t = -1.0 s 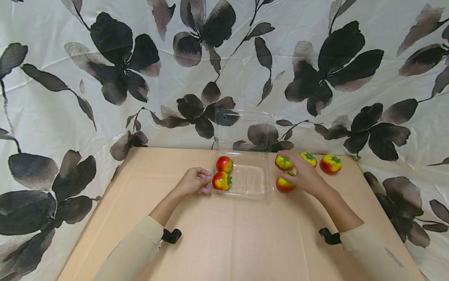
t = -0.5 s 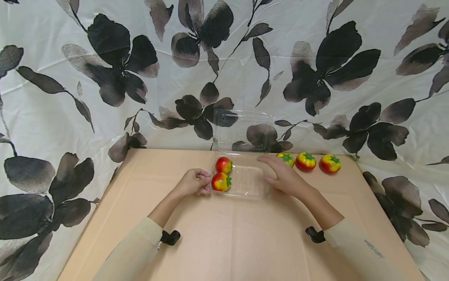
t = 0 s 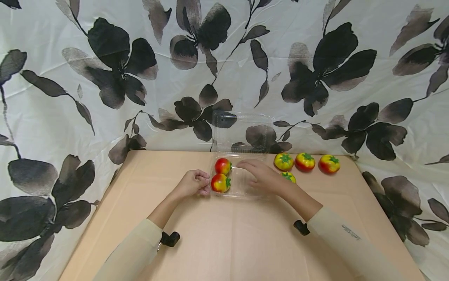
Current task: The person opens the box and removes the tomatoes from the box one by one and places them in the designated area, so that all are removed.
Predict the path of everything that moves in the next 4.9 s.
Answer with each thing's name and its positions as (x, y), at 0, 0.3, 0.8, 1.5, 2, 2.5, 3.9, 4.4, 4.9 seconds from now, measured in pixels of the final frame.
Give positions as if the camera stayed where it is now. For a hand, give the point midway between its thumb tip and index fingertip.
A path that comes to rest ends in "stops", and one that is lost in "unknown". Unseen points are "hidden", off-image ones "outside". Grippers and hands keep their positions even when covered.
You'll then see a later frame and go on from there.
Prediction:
right hand: (240, 176) (230, 178) (222, 183) (215, 186) (215, 187) (216, 187) (217, 186) (219, 185) (222, 185)

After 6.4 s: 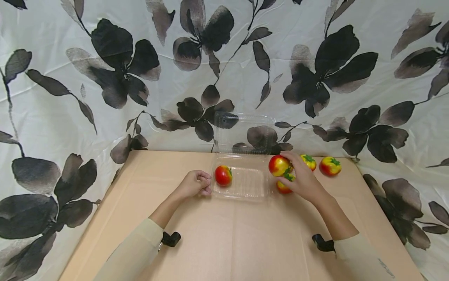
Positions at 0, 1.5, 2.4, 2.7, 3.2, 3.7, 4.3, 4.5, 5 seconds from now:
red and yellow tomato: (279, 165) (315, 180) (312, 183) stops
right hand: (279, 167) (315, 179) (314, 182) (313, 183) stops

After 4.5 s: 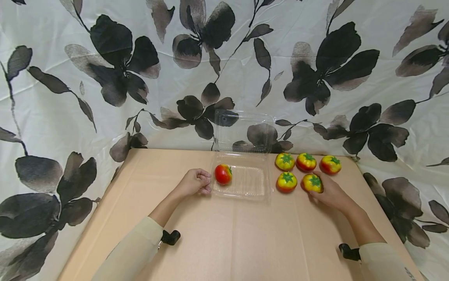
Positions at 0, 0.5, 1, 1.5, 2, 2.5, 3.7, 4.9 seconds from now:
right hand: (311, 184) (311, 182) (311, 182) (309, 173) (287, 170) (257, 166) (220, 171) (219, 174)

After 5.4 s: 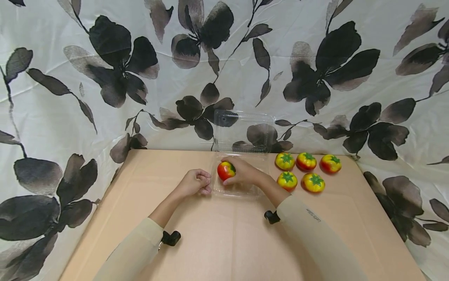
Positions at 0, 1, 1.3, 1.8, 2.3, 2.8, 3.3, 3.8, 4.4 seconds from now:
red and yellow tomato: (226, 171) (250, 163) (264, 165) (294, 168) (320, 173) (334, 180) (343, 184) stops
right hand: (221, 172) (243, 164) (259, 165) (289, 167) (314, 171) (332, 178) (342, 183) stops

